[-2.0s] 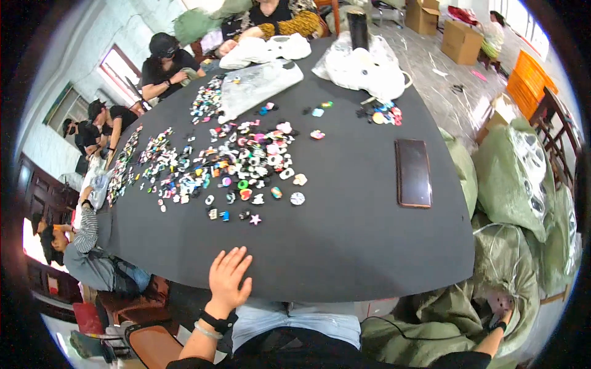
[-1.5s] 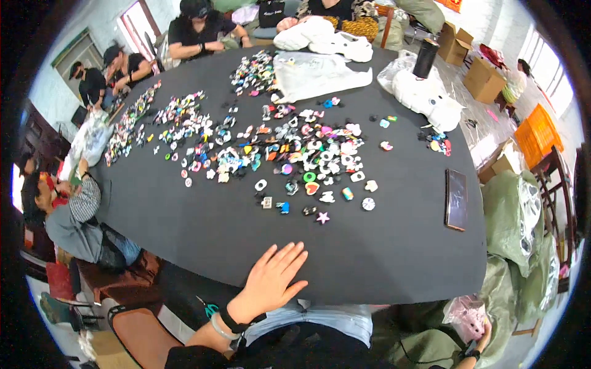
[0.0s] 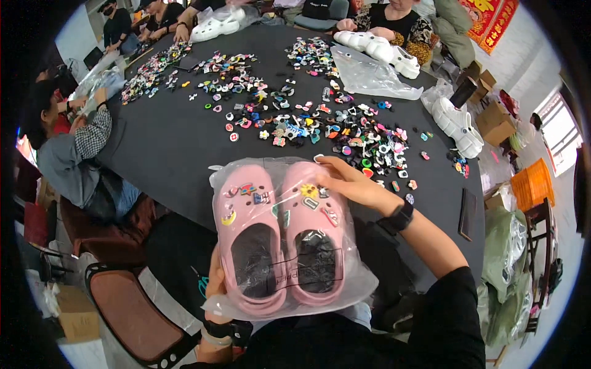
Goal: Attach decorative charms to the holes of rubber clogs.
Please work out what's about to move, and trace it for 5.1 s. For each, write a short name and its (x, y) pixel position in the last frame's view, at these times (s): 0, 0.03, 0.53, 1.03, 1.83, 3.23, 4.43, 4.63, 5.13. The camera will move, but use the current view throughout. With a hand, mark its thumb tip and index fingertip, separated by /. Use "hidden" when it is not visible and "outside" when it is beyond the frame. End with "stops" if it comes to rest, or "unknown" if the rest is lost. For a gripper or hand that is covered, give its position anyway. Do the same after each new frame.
pair of pink clogs: (282, 231) (281, 231) (277, 236) (276, 237) hidden (302, 207) stops
clear plastic slipper bag: (288, 242) (288, 241) (282, 243) (282, 244) hidden (304, 215) (304, 224) (311, 226) (308, 227)
left hand: (222, 269)/(236, 242) (221, 268)/(233, 239) (246, 291)/(228, 250) (238, 293)/(232, 261) unknown
right hand: (322, 178)/(319, 160) (326, 177)/(322, 161) (351, 192)/(336, 186) (336, 151)/(329, 146) (322, 98)/(312, 102) (341, 153)/(336, 145) (391, 267)/(394, 269) (409, 250)/(412, 249) (302, 337)/(297, 338)

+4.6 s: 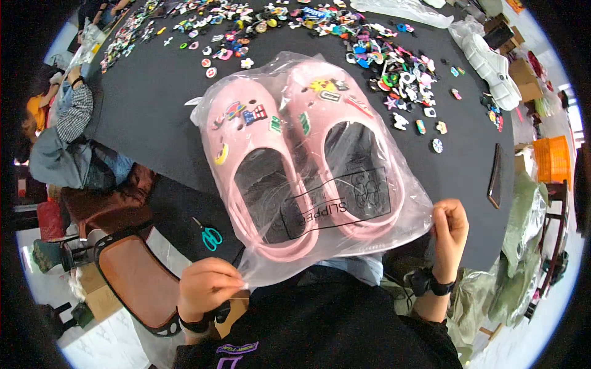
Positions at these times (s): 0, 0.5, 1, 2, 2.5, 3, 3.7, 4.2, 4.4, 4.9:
pair of pink clogs: (300, 159) (300, 159) (300, 159) (300, 159) (300, 159) (300, 159) (272, 144) (295, 189) (291, 202) (275, 225)
clear plastic slipper bag: (309, 175) (308, 179) (303, 181) (325, 176) (320, 192) (242, 183) (271, 178) (308, 181) (312, 180) (351, 155)
left hand: (240, 284)/(239, 280) (258, 303)/(257, 301) (252, 312)/(247, 308) (288, 276)/(285, 261) (207, 218)/(205, 218) (157, 166)/(149, 168) (271, 172)/(251, 153) (257, 241)/(268, 208) (252, 258)/(266, 232) (260, 284)/(274, 255)
right hand: (432, 213)/(435, 212) (293, 316)/(291, 313) (302, 287)/(305, 290) (383, 282)/(378, 249) (394, 227)/(390, 201) (328, 234)/(302, 208) (342, 277)/(329, 254) (452, 177)/(395, 156) (431, 160)/(404, 149) (526, 142)/(472, 92)

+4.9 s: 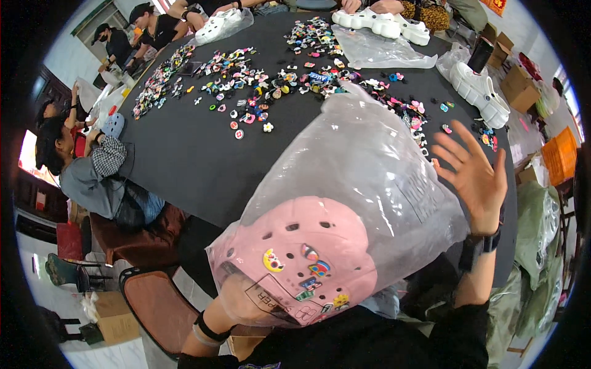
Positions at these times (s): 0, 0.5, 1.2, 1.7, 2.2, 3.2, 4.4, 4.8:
pair of pink clogs: (295, 260) (289, 250) (285, 174) (284, 182) stops
clear plastic slipper bag: (351, 198) (403, 217) (450, 202) (439, 216) (364, 202) stops
teal scissors: (233, 274) (233, 274) (233, 274) (233, 274) (237, 279) (210, 267) (243, 283) (244, 276)
thin clear plastic tie: hidden hidden (247, 169) (267, 188) (267, 188) (259, 200) (254, 215) (254, 216)
left hand: (282, 308)/(295, 283) (253, 284)/(258, 271) (277, 179)/(264, 172) (223, 233)/(216, 216) (245, 253)/(245, 249) (211, 271)/(205, 261) (249, 300)/(241, 269) (248, 290)/(242, 263)
right hand: (492, 155)/(444, 127) (500, 178)/(495, 160) (514, 236)/(527, 212) (507, 229)/(511, 220) (380, 255)/(366, 240) (296, 224)/(287, 212) (296, 230)/(290, 229) (295, 231)/(291, 230)

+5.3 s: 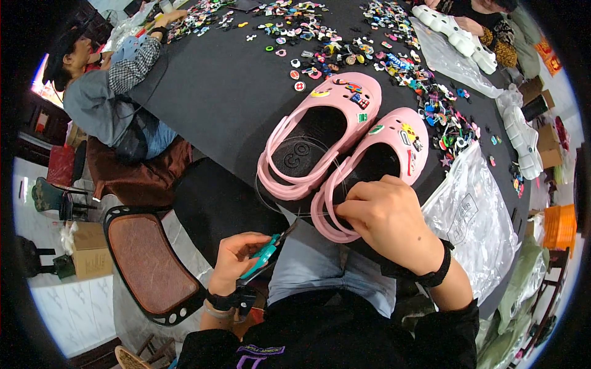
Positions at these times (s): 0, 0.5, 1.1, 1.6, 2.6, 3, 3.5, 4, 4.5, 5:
clear plastic slipper bag: (471, 220) (471, 220) (471, 220) (471, 220) (471, 220) (471, 220) (471, 220) (471, 220) (497, 245) (481, 247)
teal scissors: (266, 252) (264, 245) (231, 235) stops
thin clear plastic tie: (303, 186) (294, 182) (373, 174) (350, 286) (317, 288) (246, 281) hidden hidden hidden hidden
left hand: (265, 261)/(267, 238) (265, 252)/(268, 236) (231, 235)/(227, 230) (231, 232)/(222, 218) (303, 288)/(306, 281) (238, 295)/(241, 297) (231, 324)/(234, 323) (256, 254)/(262, 244) (397, 254)/(420, 223) (358, 230)/(367, 199)
right hand: (354, 219)/(353, 218) (355, 217)/(353, 217) (429, 243)/(425, 230) (366, 310)/(361, 305) (344, 292)/(339, 289) (323, 274)/(309, 250) (336, 275)/(322, 255) (357, 314)/(350, 291) (491, 305)/(500, 296) (476, 300)/(479, 298)

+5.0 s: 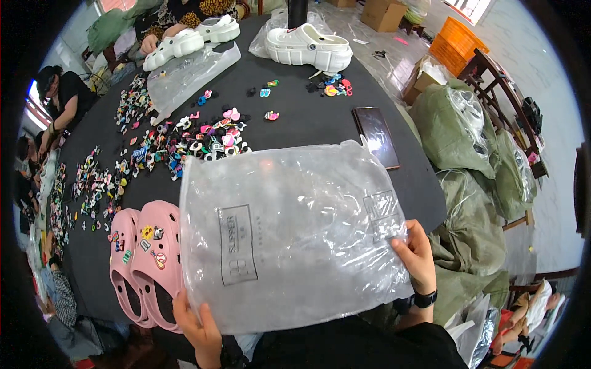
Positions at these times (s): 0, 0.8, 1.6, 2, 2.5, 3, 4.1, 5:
clear plastic slipper bag: (291, 235) (285, 238) (293, 238) (277, 247) (269, 256) (235, 224) (190, 291) (157, 238)
left hand: (204, 306)/(183, 288) (219, 309)/(207, 290) (225, 302)/(211, 281) (233, 325)/(217, 304) (229, 349)/(189, 319) (201, 332)/(203, 320) (141, 337)/(144, 329) outside/(127, 328)
right hand: (394, 238)/(398, 230) (382, 138)/(375, 147) (365, 134)/(362, 109) (245, 180)/(253, 174) (337, 125)/(316, 114) (363, 124)/(342, 106) (235, 219)/(221, 226) (196, 279)/(186, 257)

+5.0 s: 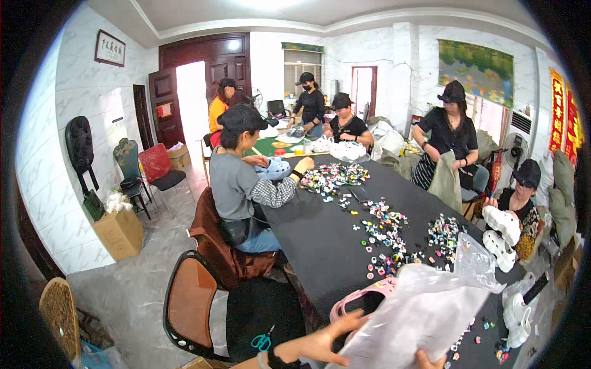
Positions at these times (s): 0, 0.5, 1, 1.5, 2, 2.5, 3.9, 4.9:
clear plastic slipper bag: (416, 321) (388, 334) (381, 337) (381, 333) (363, 333) (345, 327) (343, 349) (367, 345)
left hand: (351, 361)/(360, 314) (362, 344)/(364, 330) (356, 344)/(356, 341) (359, 355)/(362, 340) (335, 333)/(340, 332) (312, 328)/(316, 322) (311, 340)/(304, 346) outside/(351, 334)
right hand: (415, 355)/(419, 344) (403, 353)/(404, 351) (408, 349)/(404, 345) (389, 359)/(395, 351) (379, 368)/(379, 362) outside/(364, 362) (382, 363)/(372, 349) outside/(365, 356)

